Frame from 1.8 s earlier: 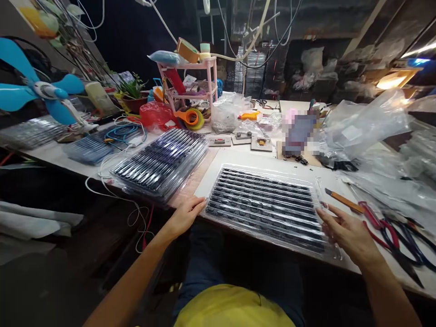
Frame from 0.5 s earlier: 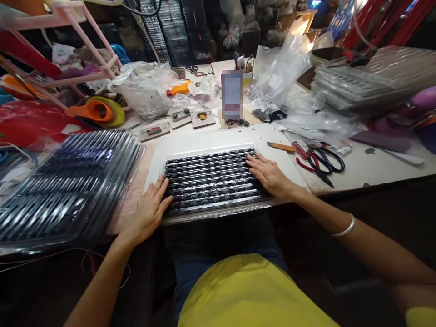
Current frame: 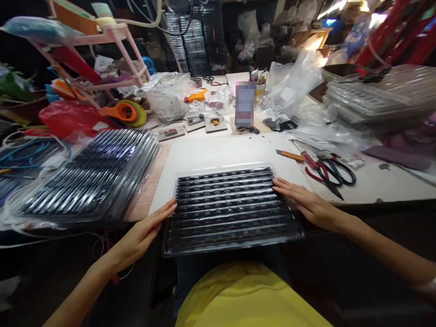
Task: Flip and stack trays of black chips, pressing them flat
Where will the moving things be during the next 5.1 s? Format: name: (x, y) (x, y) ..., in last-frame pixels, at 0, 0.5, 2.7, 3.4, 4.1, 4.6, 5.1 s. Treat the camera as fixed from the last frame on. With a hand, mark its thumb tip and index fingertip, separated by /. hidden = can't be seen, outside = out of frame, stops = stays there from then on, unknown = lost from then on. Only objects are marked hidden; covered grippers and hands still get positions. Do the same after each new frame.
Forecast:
clear tray of black chips: (228, 209) (248, 185) (297, 238) (360, 260) (368, 264) (371, 265) (371, 266)
left hand: (165, 222)/(179, 205) (159, 192)/(165, 181) unknown
right hand: (295, 203)/(273, 189) (297, 181)/(287, 170) (392, 253)/(372, 248) (409, 255)/(416, 253) outside outside unknown

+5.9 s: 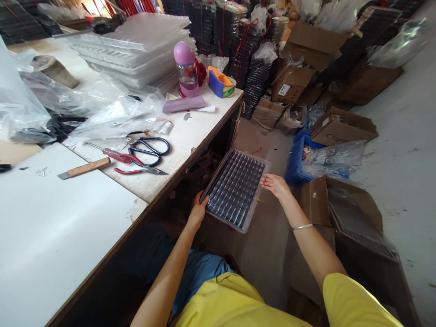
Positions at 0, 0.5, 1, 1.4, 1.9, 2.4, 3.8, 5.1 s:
right hand: (266, 172)/(263, 173) (267, 172)/(266, 173) (268, 165)/(267, 165) (271, 164)/(269, 164) (272, 163)/(270, 164) (266, 163)/(268, 163) (264, 178)/(262, 178) (257, 175)/(263, 170)

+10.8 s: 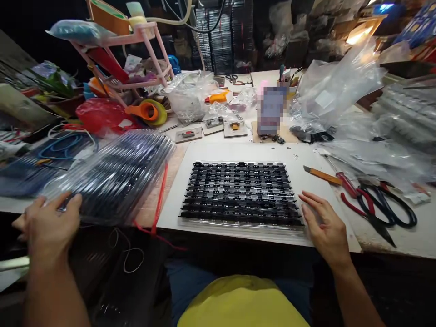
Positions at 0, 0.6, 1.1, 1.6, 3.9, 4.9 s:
clear tray of black chips: (240, 194) (236, 195) (240, 195) (241, 197) (237, 220) (240, 221)
right hand: (303, 208)/(296, 197) (288, 214)/(284, 196) (307, 206)/(298, 195) (306, 206)/(299, 196) (306, 198)/(288, 193) (300, 210)/(296, 200)

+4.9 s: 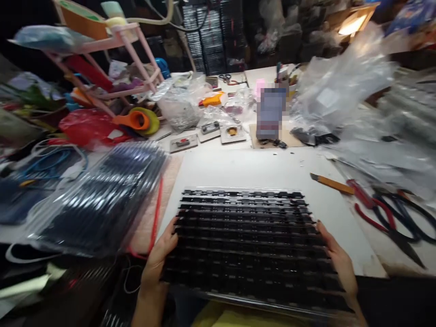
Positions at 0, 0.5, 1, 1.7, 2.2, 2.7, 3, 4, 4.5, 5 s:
clear tray of black chips: (247, 245) (251, 241) (247, 240) (237, 240) (242, 234) (250, 230) stops
red-handled pliers: (388, 231) (388, 231) (388, 231) (388, 231) (388, 231) (388, 231) (383, 225) outside (266, 308) (267, 304)
small black chip: hidden hidden hidden hidden hidden hidden hidden (268, 182) (239, 231) (244, 232)

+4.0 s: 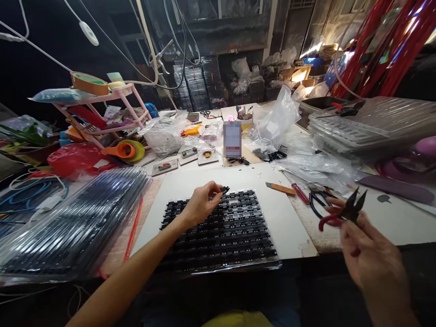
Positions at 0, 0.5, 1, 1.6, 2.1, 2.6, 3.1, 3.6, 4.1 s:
red-handled pliers: (346, 213) (213, 285) (214, 283) (216, 279) (216, 278) (215, 277) (220, 273) (278, 226) (303, 212)
small black chip: (225, 190) (200, 230) (204, 230) (205, 230) (205, 233) (205, 233) (206, 231) (215, 213) (231, 196)
left hand: (222, 194)/(221, 197) (201, 236)/(199, 237) (202, 238)/(201, 239) (202, 238)/(202, 236) (202, 240)/(205, 236) (202, 240)/(203, 241) (203, 235)/(201, 230) (214, 217)/(218, 213) (230, 198)/(235, 197)
right hand: (343, 222)/(337, 224) (218, 270)/(222, 304) (219, 269)/(221, 299) (220, 268)/(225, 298) (221, 270)/(225, 302) (218, 269)/(224, 298) (225, 271)/(223, 297) (277, 234)/(278, 246) (305, 215)/(305, 215)

